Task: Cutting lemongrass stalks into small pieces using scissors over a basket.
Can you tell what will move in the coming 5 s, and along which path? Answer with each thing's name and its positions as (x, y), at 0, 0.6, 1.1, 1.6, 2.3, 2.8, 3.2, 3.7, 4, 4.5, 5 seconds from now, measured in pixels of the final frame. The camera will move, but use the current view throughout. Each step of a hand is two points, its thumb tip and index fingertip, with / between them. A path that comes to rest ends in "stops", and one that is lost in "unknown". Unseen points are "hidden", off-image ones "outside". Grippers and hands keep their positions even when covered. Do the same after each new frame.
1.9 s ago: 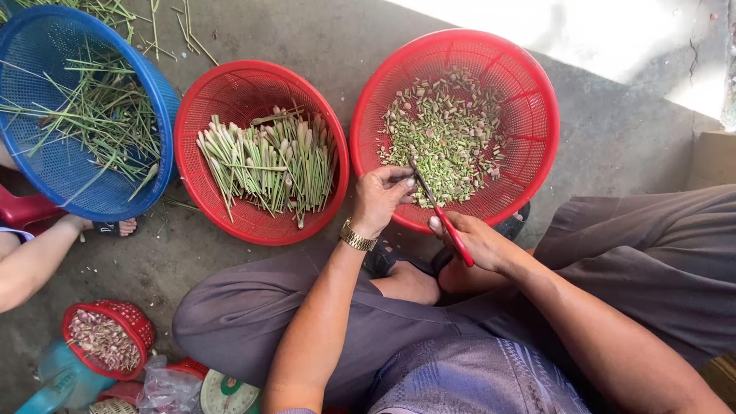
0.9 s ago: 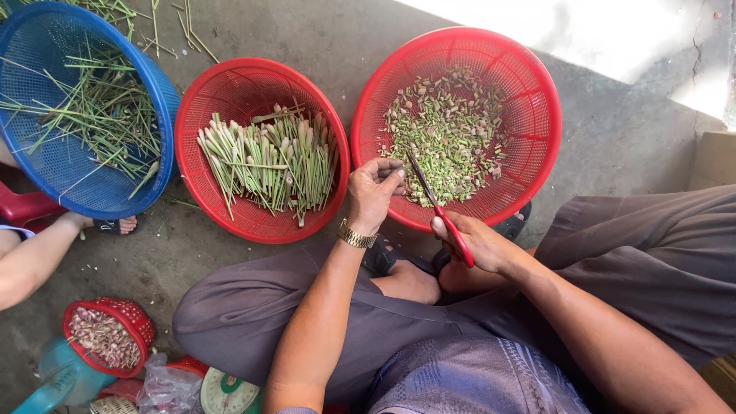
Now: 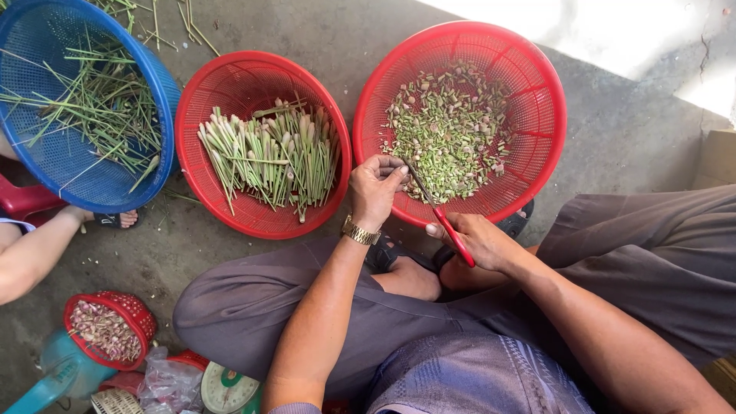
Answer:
red-handled scissors: (436, 210) (454, 193) (447, 200) (445, 199) (443, 201) (447, 197) (443, 198) (443, 194) (443, 195) (443, 193) (448, 193)
short lemongrass stubs: (405, 170) (407, 164) (408, 159) (419, 157) (415, 149) hidden hidden hidden hidden hidden hidden
left hand: (404, 169)/(400, 165) (401, 170)/(402, 177) (405, 157)/(405, 149) (417, 161)/(415, 154) (415, 160)/(413, 157) (319, 123)/(321, 121) (287, 174)/(288, 169) (330, 160)/(325, 158) (343, 166)/(330, 159) (333, 153)/(329, 152) (323, 158)/(318, 149)
right hand: (424, 231)/(449, 247) (441, 205)/(451, 226) (433, 212)/(449, 233) (435, 214)/(453, 237) (430, 217)/(454, 235) (441, 219)/(451, 233) (435, 217)/(445, 234) (430, 214)/(447, 235) (430, 215)/(446, 235) (438, 216)/(452, 232) (443, 217)/(457, 234)

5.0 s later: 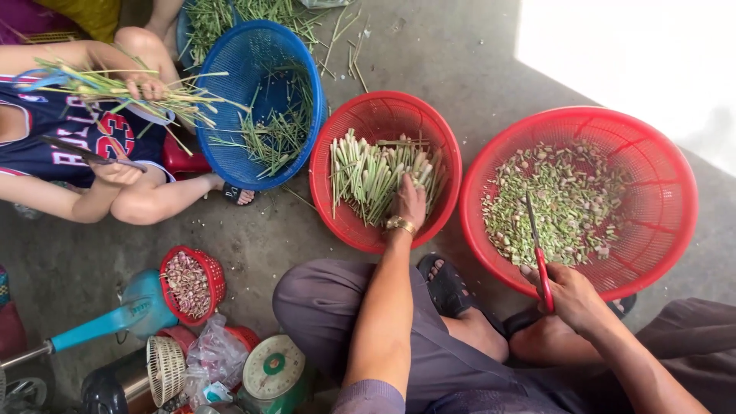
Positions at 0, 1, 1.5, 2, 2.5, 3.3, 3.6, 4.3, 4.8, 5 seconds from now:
red-handled scissors: (538, 250) (540, 256) (537, 265) (535, 270) (531, 273) (538, 268) (529, 270) (530, 279) (537, 270) (526, 273)
bunch of lemongrass stalks: (419, 181) (437, 196) (480, 240) (485, 244) (477, 246) (482, 229) (482, 234) (488, 241) (487, 232) (485, 228)
left hand: (419, 186)/(416, 177) (449, 172)/(458, 171) (507, 227)/(511, 228) (503, 235)/(508, 239) (504, 233)/(503, 239) (508, 227)/(504, 222) (500, 241)/(507, 232) (495, 253)/(493, 246) (503, 246)/(497, 241) (500, 241)/(493, 242)
right hand: (527, 271)/(536, 293) (527, 274)/(539, 292) (525, 282)/(535, 289) (519, 287)/(545, 312) (521, 285)/(531, 296) (524, 277)/(530, 292) (513, 289)/(533, 292) (513, 291)/(539, 314) (519, 273)/(532, 298) (511, 291)/(529, 295)

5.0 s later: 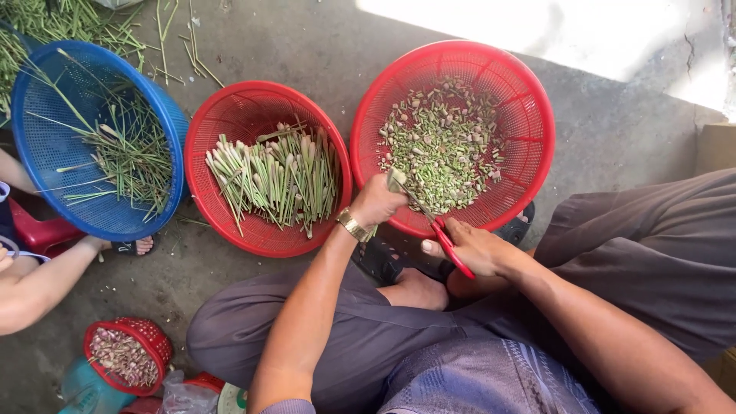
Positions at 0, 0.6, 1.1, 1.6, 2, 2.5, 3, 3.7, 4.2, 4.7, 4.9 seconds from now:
red-handled scissors: (435, 224) (438, 229) (443, 233) (441, 199) (448, 189) (475, 166) (439, 208) (446, 219) (445, 219) (440, 213) (441, 220)
bunch of lemongrass stalks: (388, 194) (401, 200) (415, 212) (413, 202) (432, 214) (438, 208) (396, 173) (412, 191) (410, 193) (407, 177) (414, 189)
left hand: (405, 202)/(398, 205) (411, 213)/(406, 207) (419, 221)/(412, 219) (423, 221)/(423, 193) (435, 248)/(435, 181) (439, 213)/(441, 214) (403, 173)/(411, 169) (415, 193)/(417, 203) (412, 194)/(411, 204) (410, 179)/(414, 189) (417, 189)/(417, 201)
right hand: (423, 248)/(446, 242) (436, 248)/(457, 260) (430, 251)/(458, 267) (443, 234)/(439, 224) (431, 226)/(435, 209) (445, 193)/(454, 201) (427, 230)/(444, 228) (423, 228)/(448, 251) (442, 236)/(457, 248) (424, 225)/(445, 239) (420, 235)/(450, 253)

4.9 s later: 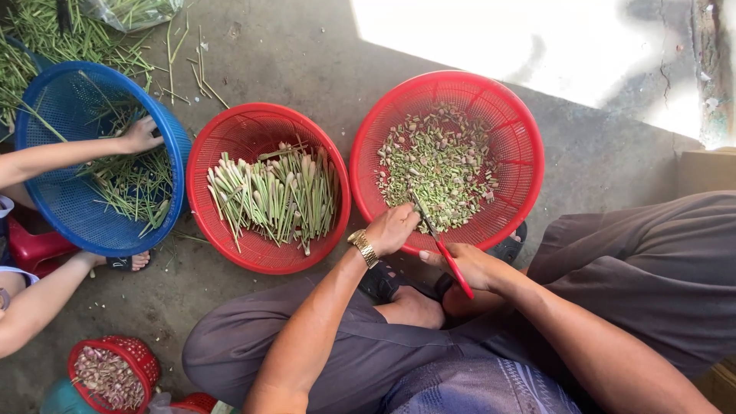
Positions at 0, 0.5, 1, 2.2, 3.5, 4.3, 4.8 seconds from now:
red-handled scissors: (438, 243) (437, 242) (436, 239) (440, 225) (454, 196) (435, 242) (433, 235)
bunch of lemongrass stalks: (412, 212) (406, 210) (409, 211) (409, 214) (414, 199) (406, 215) (395, 192)
left hand: (415, 212)/(415, 223) (408, 213)/(403, 225) (411, 211)/(411, 225) (411, 207)/(422, 203) (412, 204)/(415, 210) (405, 217)/(404, 230) (393, 194)/(396, 203)
right hand: (418, 257)/(446, 275) (439, 259)/(451, 270) (427, 253)/(453, 269) (427, 248)/(443, 257) (441, 209)/(442, 227) (431, 257)/(449, 272) (419, 249)/(436, 260)

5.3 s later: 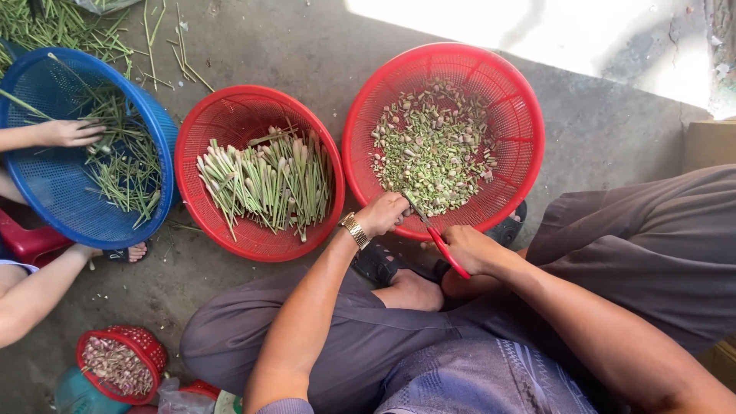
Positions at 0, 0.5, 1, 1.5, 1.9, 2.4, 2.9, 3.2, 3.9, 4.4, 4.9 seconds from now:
red-handled scissors: (431, 229) (456, 180) (456, 190) (465, 178) (441, 193) (432, 218) (434, 220) (431, 223) (441, 208) (450, 181) (462, 165)
bunch of lemongrass stalks: (404, 205) (422, 207) (420, 226) (429, 214) (395, 173) (400, 189) (402, 184) (398, 190) (410, 194) (431, 209) (420, 207)
left hand: (406, 203)/(406, 216) (418, 197)/(428, 206) (427, 219)/(437, 211) (427, 221)/(417, 225) (396, 177)/(399, 191) (402, 191)/(398, 204) (402, 190)/(400, 204) (400, 188)/(402, 199) (412, 201)/(407, 210) (428, 225)/(434, 213) (424, 215)/(428, 196)
right hand: (427, 249)/(448, 261) (431, 220)/(436, 193) (431, 228)/(434, 217) (441, 221)/(443, 206) (435, 215)/(439, 226) (423, 237)/(442, 241) (422, 244)/(447, 254) (419, 241)/(443, 243) (425, 229)/(440, 240) (432, 221)/(435, 212) (434, 208)/(439, 207)

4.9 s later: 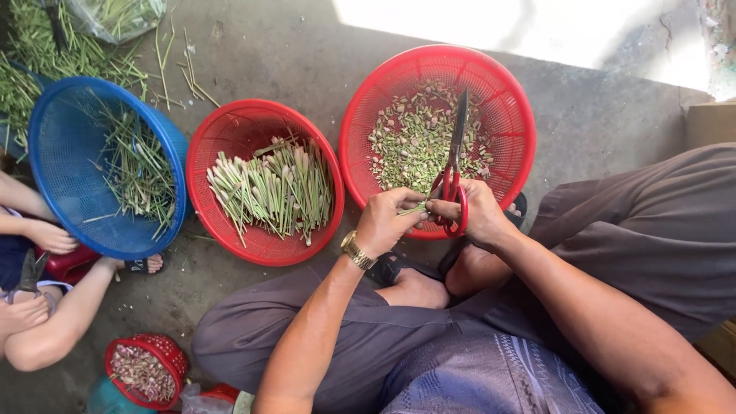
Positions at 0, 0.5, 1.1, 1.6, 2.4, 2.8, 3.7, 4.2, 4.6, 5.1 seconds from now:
red-handled scissors: (453, 164) (436, 184) (427, 213) stops
bunch of lemongrass stalks: (415, 208) (391, 178) (395, 185) (398, 186) (398, 181) (397, 186) (395, 182) (400, 185) (393, 181) (395, 181)
left hand: (420, 216)/(423, 197) (388, 180)/(386, 178) (396, 184)/(395, 181) (396, 187)/(396, 184) (399, 181)/(400, 178) (396, 187)/(396, 181) (393, 184)/(393, 179) (400, 188)/(398, 182) (391, 180)/(388, 176) (395, 185)/(391, 180)
right hand: (428, 208)/(433, 208) (428, 202)/(431, 220) (416, 229)/(436, 237) (422, 236)/(443, 251) (416, 226)/(439, 240) (419, 235)/(443, 251) (420, 229)/(439, 250) stops

